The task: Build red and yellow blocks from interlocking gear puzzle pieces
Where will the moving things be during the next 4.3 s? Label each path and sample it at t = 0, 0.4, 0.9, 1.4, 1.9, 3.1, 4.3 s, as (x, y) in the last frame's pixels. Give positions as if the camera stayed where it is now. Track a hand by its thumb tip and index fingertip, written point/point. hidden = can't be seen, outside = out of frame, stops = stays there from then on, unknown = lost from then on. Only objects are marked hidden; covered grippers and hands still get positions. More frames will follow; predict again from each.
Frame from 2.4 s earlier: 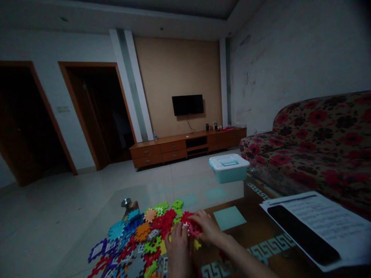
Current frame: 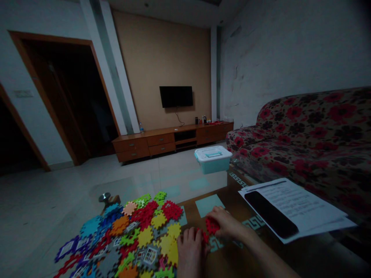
red open-frame gear piece: (172, 211) (172, 211) (171, 215) (192, 226) (190, 231) (204, 248) (205, 257)
left hand: (202, 248)/(201, 232) (207, 243)/(209, 234) (205, 254)/(204, 239) (193, 251)/(198, 244) (183, 240)/(187, 228) outside/(202, 267) outside/(209, 264)
right hand: (216, 236)/(206, 221) (197, 220)/(191, 210) (180, 224)/(174, 210) (201, 238)/(187, 215) (197, 243)/(185, 217) (218, 235)/(208, 214) (211, 269)/(196, 248)

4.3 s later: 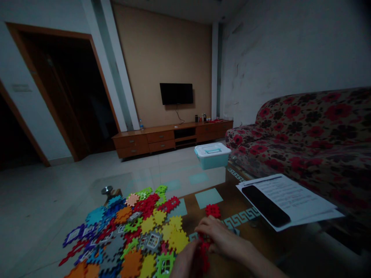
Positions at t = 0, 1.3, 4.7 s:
red open-frame gear piece: (203, 242) (223, 236) (211, 253)
red lattice gear piece: (171, 204) (171, 204) (183, 203)
left hand: (198, 260)/(207, 248) (202, 276)/(210, 262) (195, 243)/(193, 224)
right hand: (209, 252)/(195, 234) (228, 250)/(216, 228) (190, 210)/(188, 204)

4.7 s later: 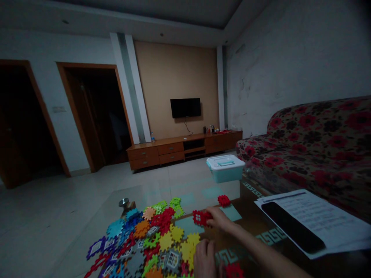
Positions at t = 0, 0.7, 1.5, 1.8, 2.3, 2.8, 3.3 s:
red open-frame gear piece: (234, 271) (234, 271) (234, 271) (234, 271) (234, 271) outside (239, 277)
red lattice gear piece: (201, 218) (222, 234) (229, 239) (227, 237) (228, 245) (229, 240) (234, 239)
left hand: (217, 265)/(213, 243) (222, 249)/(212, 235) outside/(216, 271) outside outside/(219, 270) outside/(229, 257) outside/(230, 254)
right hand: (208, 226)/(206, 220) (223, 240)/(214, 220) (230, 254)/(221, 234) (227, 245)/(222, 236) (229, 248)/(221, 233) (232, 250)/(222, 230) (237, 249)/(226, 226)

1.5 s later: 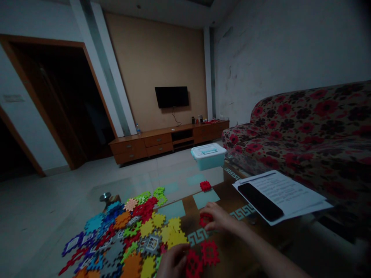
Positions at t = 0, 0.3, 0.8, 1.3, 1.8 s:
left hand: (188, 258)/(191, 249) (189, 260)/(195, 254) (185, 273)/(196, 247) (202, 272)/(205, 236) outside/(206, 233)
right hand: (206, 232)/(200, 217) (203, 225)/(201, 218) (205, 228)/(199, 216) (208, 229)/(201, 213) (211, 228)/(203, 209)

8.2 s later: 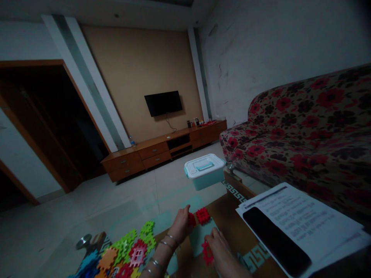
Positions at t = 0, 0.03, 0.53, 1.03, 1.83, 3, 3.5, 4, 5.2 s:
red open-frame gear piece: (208, 252) (208, 252) (208, 252) (206, 236) (204, 216) stops
red window gear piece: (137, 253) (137, 253) (137, 253) (137, 253) hidden (127, 268) (192, 246) (209, 251) outside
left hand: (189, 227)/(190, 207) (189, 227)/(190, 206) (191, 232)/(191, 205) (190, 236)/(189, 207) (133, 247)/(145, 227) outside unknown

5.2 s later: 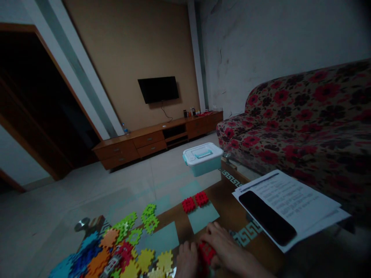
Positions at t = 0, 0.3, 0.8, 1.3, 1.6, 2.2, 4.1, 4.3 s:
red window gear piece: (207, 252) (211, 251) (206, 229) (202, 210) (200, 200) stops
red square gear piece: (199, 259) (192, 237) (190, 203) (190, 203) (188, 206) stops
red square gear piece: hidden hidden hidden hidden hidden (126, 259) hidden (193, 253)
left hand: (192, 260)/(196, 248) (190, 250)/(189, 230) (188, 212)/(187, 197) (188, 212)/(187, 192) (175, 219)/(178, 195) (119, 250)/(133, 222) unknown

